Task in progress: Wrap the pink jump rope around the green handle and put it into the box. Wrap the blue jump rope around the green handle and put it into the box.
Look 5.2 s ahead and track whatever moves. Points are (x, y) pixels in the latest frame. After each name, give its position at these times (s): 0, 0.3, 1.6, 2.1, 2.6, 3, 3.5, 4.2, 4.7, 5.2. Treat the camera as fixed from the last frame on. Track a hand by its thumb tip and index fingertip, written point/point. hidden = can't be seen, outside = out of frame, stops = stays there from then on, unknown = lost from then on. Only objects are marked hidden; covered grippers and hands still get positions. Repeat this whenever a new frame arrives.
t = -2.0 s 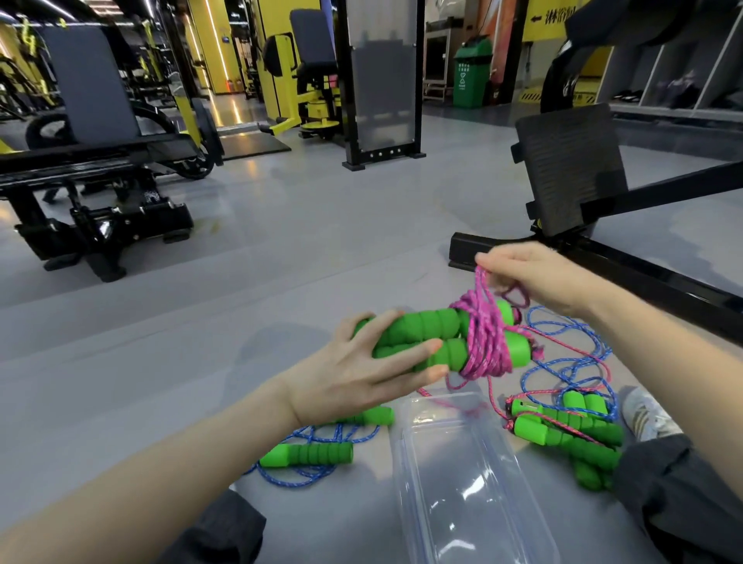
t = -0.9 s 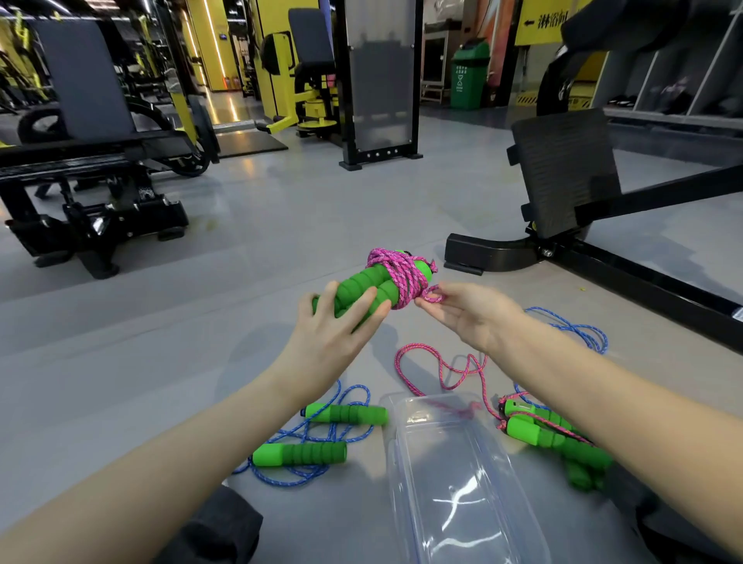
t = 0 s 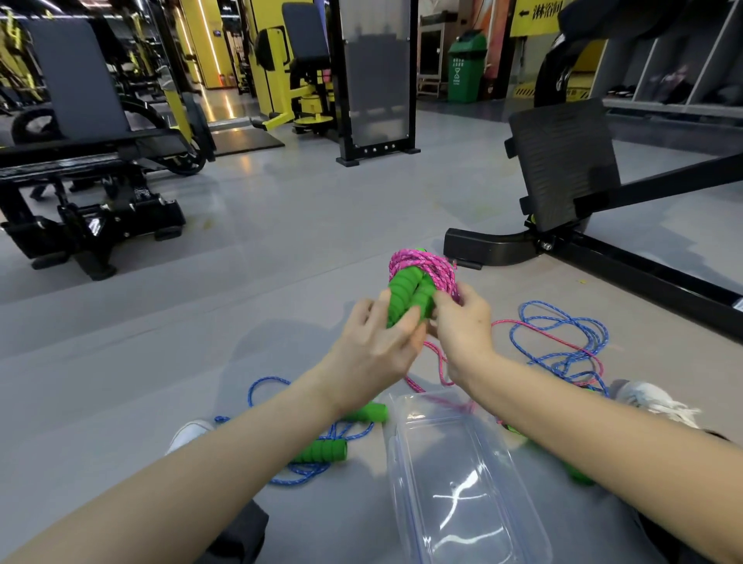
pink jump rope with green handles: (416, 287) (394, 255) (440, 389) (453, 446) (428, 457) (426, 458) (426, 462) (432, 461) (420, 470) (420, 470)
blue jump rope with green handles: (323, 442) (323, 442) (323, 442) (323, 442) (323, 442) (323, 442) (323, 442) (323, 442) (323, 442) (259, 401)
left hand: (401, 312)/(413, 311) (382, 290)/(399, 276) (403, 412)/(432, 403) (454, 495)/(470, 472) (457, 530)/(461, 500) (452, 496)/(440, 454) (444, 503)/(438, 456) (452, 483)/(434, 466) (318, 489)/(328, 440) (335, 451)/(346, 446)
right hand: (433, 291)/(426, 292) (441, 267)/(430, 258) (466, 401)/(428, 359) unknown

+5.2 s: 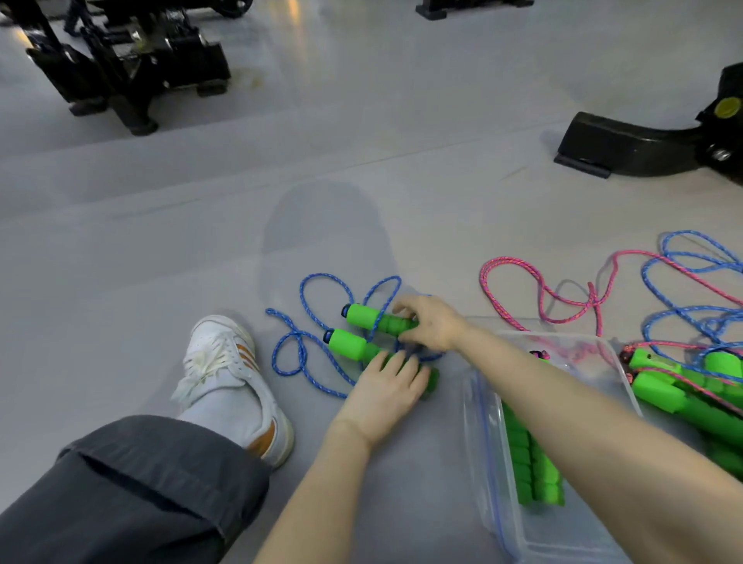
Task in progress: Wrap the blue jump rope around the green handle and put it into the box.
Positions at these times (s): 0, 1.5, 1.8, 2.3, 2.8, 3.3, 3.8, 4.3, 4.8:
blue jump rope with green handles: (366, 337) (433, 276) (421, 285) (432, 246) (429, 216) (470, 234) (433, 244) (425, 233) (428, 243)
left hand: (405, 376)/(416, 370) (390, 332)/(367, 261) (359, 310)/(321, 237) (439, 279)/(454, 205) (431, 265)/(429, 183) (436, 233)/(466, 173) (381, 212)/(428, 154) (401, 250)/(446, 196) (393, 275)/(446, 256)
right hand: (404, 334)/(395, 319) (492, 295)/(462, 240) (489, 315)/(454, 260) (499, 269)/(470, 215) (470, 225)/(464, 200) (470, 204)/(459, 179) (422, 273)/(434, 184) (478, 255)/(457, 186) (483, 257)/(447, 212)

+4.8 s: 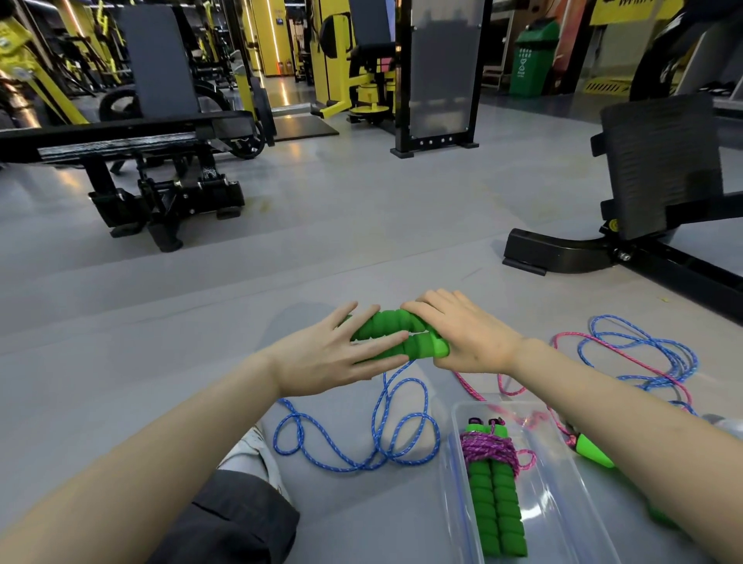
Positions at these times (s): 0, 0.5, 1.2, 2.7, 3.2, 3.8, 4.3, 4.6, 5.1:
blue jump rope with green handles: (399, 335) (419, 334) (420, 268) (379, 252) (381, 289) (468, 306) (396, 258) (414, 297) (489, 309)
left hand: (371, 359)/(405, 344) (387, 344)/(425, 338) (380, 292)/(415, 278) (337, 280)/(369, 264) (345, 307)/(373, 298) (414, 326)/(451, 318) (354, 283)/(385, 266) (378, 311)/(406, 304) (436, 329)/(473, 318)
right hand: (428, 344)/(405, 314) (450, 344)/(418, 309) (447, 291)/(443, 302) (432, 277)/(418, 294) (437, 266)/(463, 294) (474, 269)/(481, 284) (439, 287)/(431, 301) (452, 267)/(480, 293) (485, 271)/(482, 289)

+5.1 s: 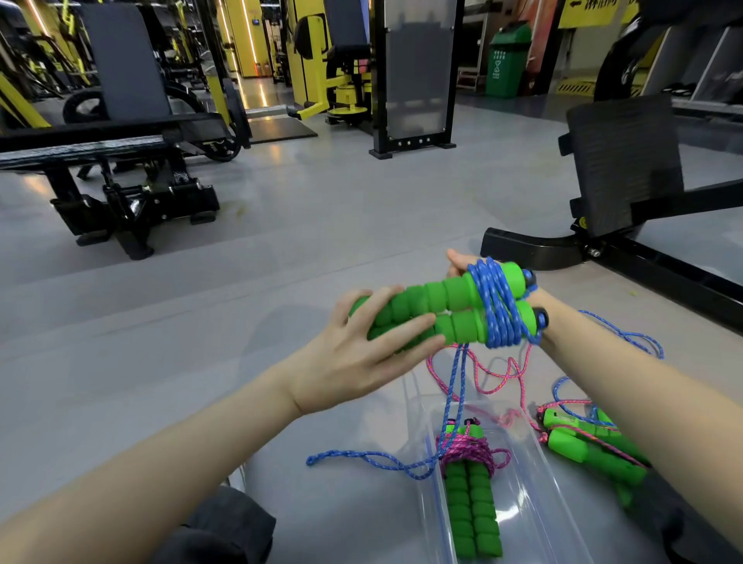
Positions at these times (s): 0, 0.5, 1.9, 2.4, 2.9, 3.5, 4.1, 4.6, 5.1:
blue jump rope with green handles: (455, 310) (382, 256) (455, 328) (390, 247) (393, 307) (482, 350) (488, 331) (388, 255) (385, 273)
left hand: (400, 333)/(436, 321) (333, 290)/(369, 266) (402, 341)/(435, 329) (344, 281)/(380, 258) (350, 321)/(380, 311) (424, 367)/(457, 358) (425, 352)/(458, 339) (338, 289)/(374, 264) (337, 311)/(374, 280)
right hand: (453, 273)/(450, 290) (420, 277)/(405, 289) (455, 257)/(493, 268) (423, 274)/(410, 290) (415, 268)/(456, 288) (438, 256)/(469, 288) (463, 254)/(482, 281) (435, 278)/(418, 291) (435, 278)/(434, 282)

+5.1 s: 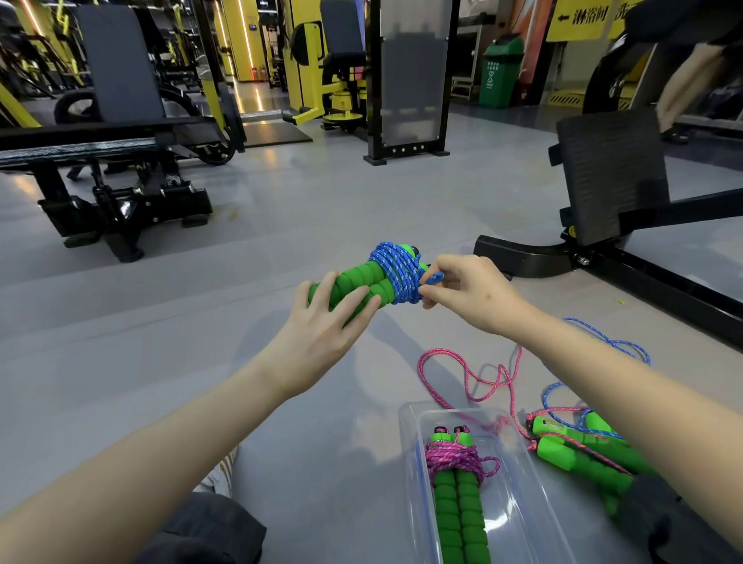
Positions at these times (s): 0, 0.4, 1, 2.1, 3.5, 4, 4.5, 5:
blue jump rope with green handles: (375, 280) (396, 301) (420, 314) (473, 417) (504, 482) (508, 481) (503, 485) (499, 492)
left hand: (326, 317)/(364, 287) (351, 320)/(384, 308) (371, 333)/(406, 322) (420, 417)/(451, 415) (428, 512)/(463, 483) (460, 487)/(473, 463) (464, 467)/(484, 449) (459, 474)/(484, 458)
right hand: (424, 285)/(424, 290) (420, 304)/(425, 285) (450, 308)/(445, 293) (511, 455)/(486, 420) (496, 557)/(503, 494) outside/(500, 511) outside/(507, 531) (501, 526)/(494, 467)

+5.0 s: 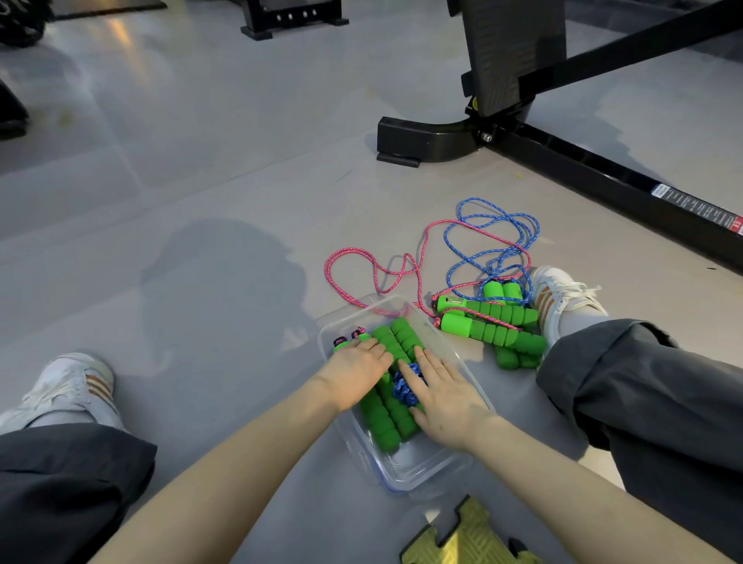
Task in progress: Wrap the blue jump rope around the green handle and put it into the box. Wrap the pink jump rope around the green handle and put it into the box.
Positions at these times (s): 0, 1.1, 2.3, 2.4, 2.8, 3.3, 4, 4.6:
pink jump rope with green handles: (377, 402) (373, 396) (325, 391) (323, 391) (329, 381) stops
blue jump rope with green handles: (406, 370) (411, 369) (365, 373) (365, 375) (378, 381) stops
pink jump rope with green handles: (485, 322) (485, 322) (485, 322) (485, 322) (471, 315) (461, 293) (338, 222) (320, 202)
clear plastic box: (405, 393) (405, 393) (357, 396) (354, 400) (364, 393) stops
left hand: (367, 364)/(390, 344) (403, 404)/(400, 366) (347, 412)/(366, 357) (351, 390)/(368, 350) (433, 326)/(451, 286) (438, 335)/(431, 303) (346, 224)/(334, 192) (293, 206)/(291, 173)
right hand: (407, 398)/(398, 350) (447, 453)/(436, 416) (363, 401)/(370, 359) (362, 396)/(368, 360) (479, 328)/(466, 298) (469, 323)/(477, 285) (341, 206)/(316, 204) (330, 206)/(335, 209)

